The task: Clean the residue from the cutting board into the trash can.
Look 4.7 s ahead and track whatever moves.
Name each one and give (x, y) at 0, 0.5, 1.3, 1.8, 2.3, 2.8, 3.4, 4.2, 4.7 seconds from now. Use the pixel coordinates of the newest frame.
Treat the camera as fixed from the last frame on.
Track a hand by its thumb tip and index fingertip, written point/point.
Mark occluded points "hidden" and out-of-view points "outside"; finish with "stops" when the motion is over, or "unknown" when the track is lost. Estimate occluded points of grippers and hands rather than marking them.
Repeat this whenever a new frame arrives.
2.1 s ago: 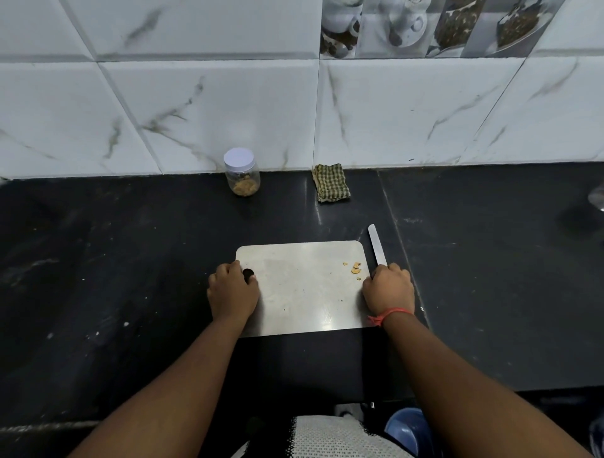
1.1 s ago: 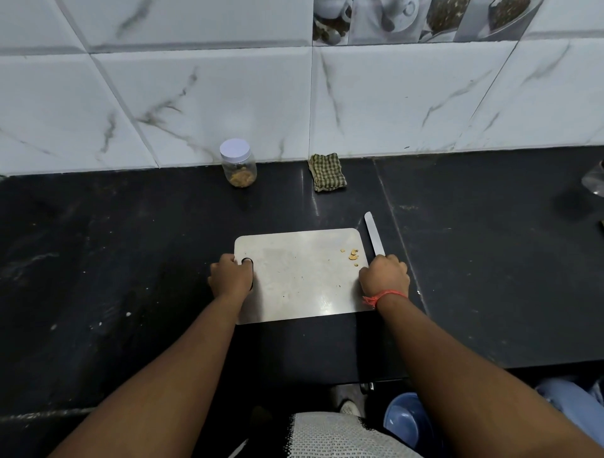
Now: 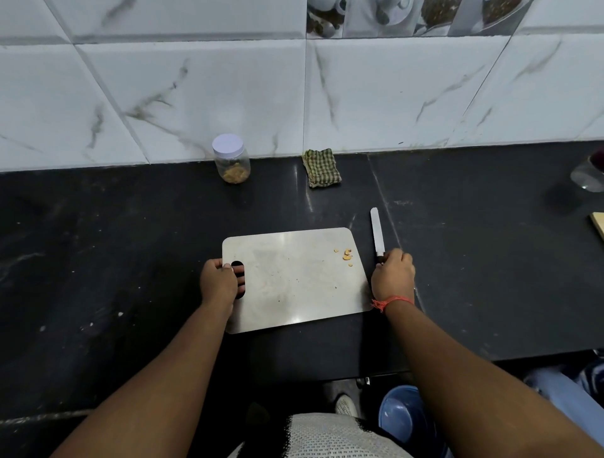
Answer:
steel cutting board: (295, 279) (298, 277) (363, 339) (388, 396) (392, 454) outside (375, 452) (381, 442) (381, 443)
black-handled knife: (379, 249) (390, 249) (438, 385) outside outside outside outside outside outside
yellow food scraps: (347, 255) (352, 258) (438, 322) (467, 380) (481, 443) outside (413, 440) (429, 423) (429, 423)
left hand: (224, 266)/(228, 263) (227, 258)/(231, 255) (285, 309)/(290, 302) (308, 357)/(312, 348) (314, 409)/(321, 399) (324, 453)/(334, 448) (329, 441)/(334, 436) (346, 430)/(354, 427) (345, 429)/(350, 421)
right hand: (385, 268)/(388, 260) (387, 268)/(394, 262) (440, 417)/(445, 398) outside outside outside outside outside outside

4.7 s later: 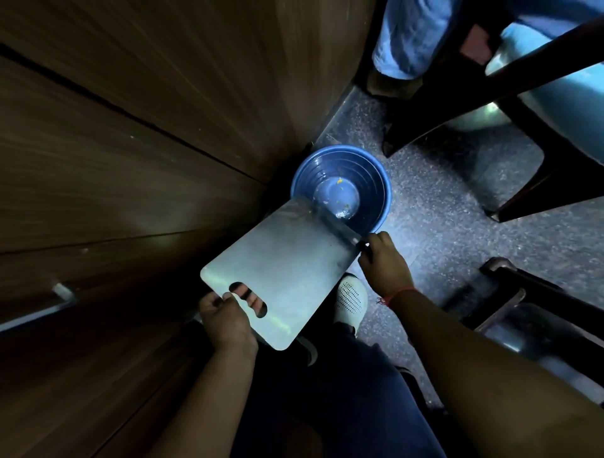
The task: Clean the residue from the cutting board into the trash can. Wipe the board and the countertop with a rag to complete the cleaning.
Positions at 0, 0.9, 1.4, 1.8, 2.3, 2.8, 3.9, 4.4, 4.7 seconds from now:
steel cutting board: (283, 271) (218, 439) hidden hidden hidden hidden hidden hidden hidden
black-handled knife: (351, 236) (403, 283) hidden hidden hidden hidden hidden outside outside
left hand: (229, 303)/(227, 290) outside/(72, 456) unknown
right hand: (364, 255)/(363, 246) (438, 337)/(428, 331) unknown

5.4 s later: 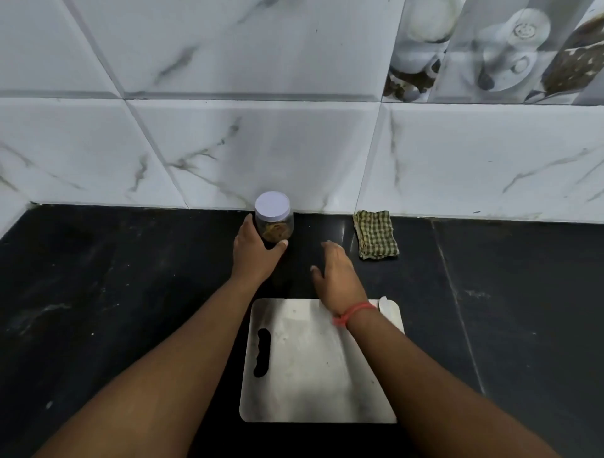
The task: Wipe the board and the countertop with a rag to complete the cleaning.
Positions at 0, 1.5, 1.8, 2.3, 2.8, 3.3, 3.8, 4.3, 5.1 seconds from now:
black-handled knife: (386, 308) (386, 308) (393, 352) (344, 279) (294, 227) (281, 204) (279, 202) (273, 195) (261, 192)
small jar with lavender lid: (274, 217) (313, 286) (316, 294) (309, 287) (279, 239) (269, 216) (268, 214) (264, 214) (268, 216)
left hand: (285, 240)/(247, 214) (326, 309)/(301, 271) (327, 320)/(302, 281) (321, 312)/(298, 272) (291, 255)/(270, 227) (279, 229)/(261, 204) (279, 227)/(262, 203) (276, 228)/(253, 201) (276, 226)/(254, 198)
right hand: (313, 268)/(322, 243) (373, 332)/(385, 321) (395, 373)/(403, 367) (356, 296)/(357, 293) (310, 233)/(304, 226) (294, 206)/(286, 199) (294, 203)/(287, 198) (286, 203)/(280, 195) (276, 188)/(259, 186)

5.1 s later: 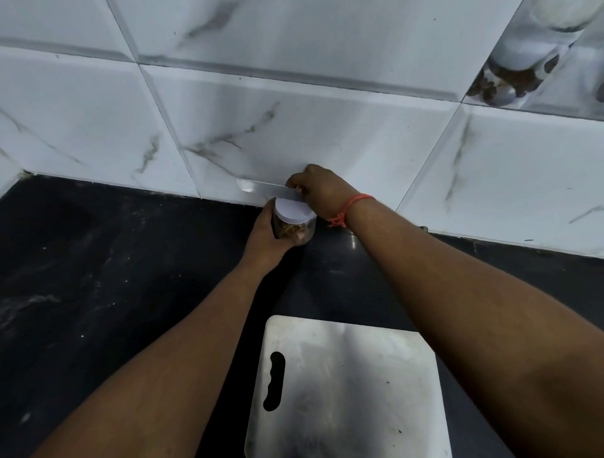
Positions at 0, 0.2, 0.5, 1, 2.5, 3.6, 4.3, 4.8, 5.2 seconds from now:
green checked rag: (410, 243) (410, 243) (410, 243) (410, 243) (410, 243) (403, 236) (428, 262) (460, 365) (481, 440)
left hand: (304, 236)/(281, 199) (303, 235)/(283, 202) (307, 234)/(286, 202) (307, 237)/(287, 205) (310, 313)/(284, 274) (354, 305)/(337, 267) (355, 333)/(336, 291) (391, 426)/(375, 359) outside/(399, 416)
right hand: (310, 192)/(290, 186) (298, 195)/(282, 196) (290, 201)/(288, 193) (283, 200)/(283, 188) (357, 300)/(364, 278) (409, 263)/(405, 242) (450, 291)/(439, 272) (494, 423)/(487, 381) outside

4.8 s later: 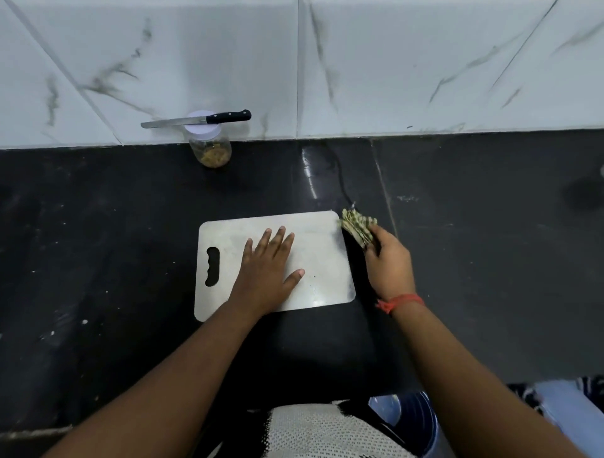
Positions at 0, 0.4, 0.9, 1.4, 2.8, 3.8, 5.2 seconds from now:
green checked rag: (360, 228) (382, 277) (323, 275) (299, 280) (331, 226) (275, 226) (230, 240)
left hand: (300, 268)/(289, 232) (319, 308)/(313, 268) (292, 304)/(279, 269) (281, 304)/(272, 267) (265, 310)/(252, 272) (268, 310)/(254, 269) (182, 279)/(196, 249)
right hand: (374, 248)/(369, 224) (389, 313)/(390, 282) (329, 304)/(321, 283) (310, 309)/(304, 290) (332, 254)/(330, 230) (282, 250)/(275, 231) (233, 261)/(227, 245)

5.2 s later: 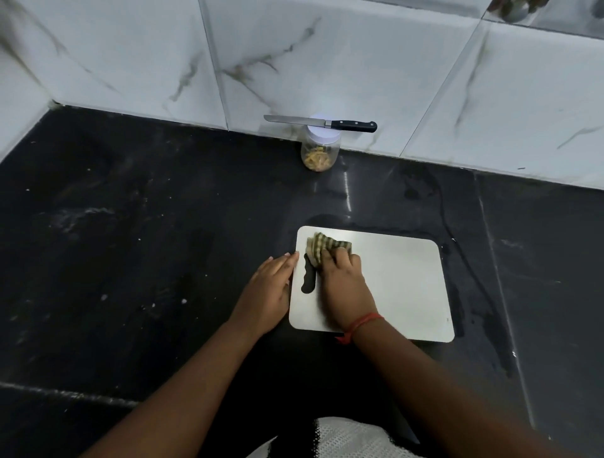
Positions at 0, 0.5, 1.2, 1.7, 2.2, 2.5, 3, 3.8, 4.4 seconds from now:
green checked rag: (327, 249) (316, 300) (338, 307) (346, 308) (372, 296) (396, 283) (429, 299) (410, 304) (392, 231)
left hand: (281, 280)/(295, 252) (292, 278)/(296, 258) (301, 293)/(295, 265) (303, 291)/(296, 263) stops
right hand: (332, 273)/(325, 254) (318, 330)/(310, 304) (345, 338)/(335, 309) (353, 339)/(343, 313) (382, 326)/(375, 298) (397, 314)/(389, 287) (431, 327)/(424, 296) (425, 338)/(413, 307) (399, 253)/(390, 228)

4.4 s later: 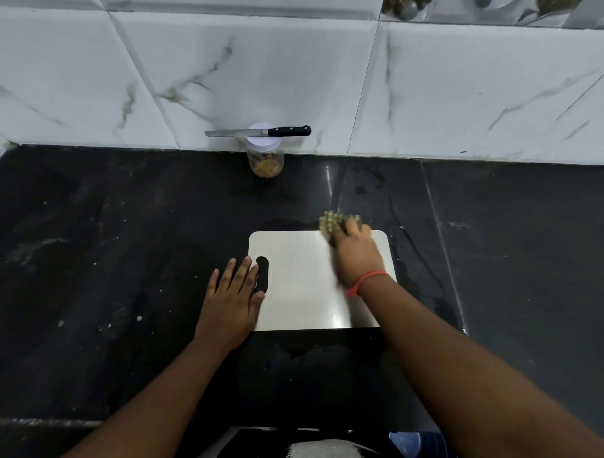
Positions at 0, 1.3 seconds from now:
steel cutting board: (322, 279) (316, 268)
green checked rag: (338, 225) (402, 248)
left hand: (258, 291)/(252, 265) (245, 241)/(252, 236)
right hand: (347, 245)/(337, 223) (405, 268)/(405, 255)

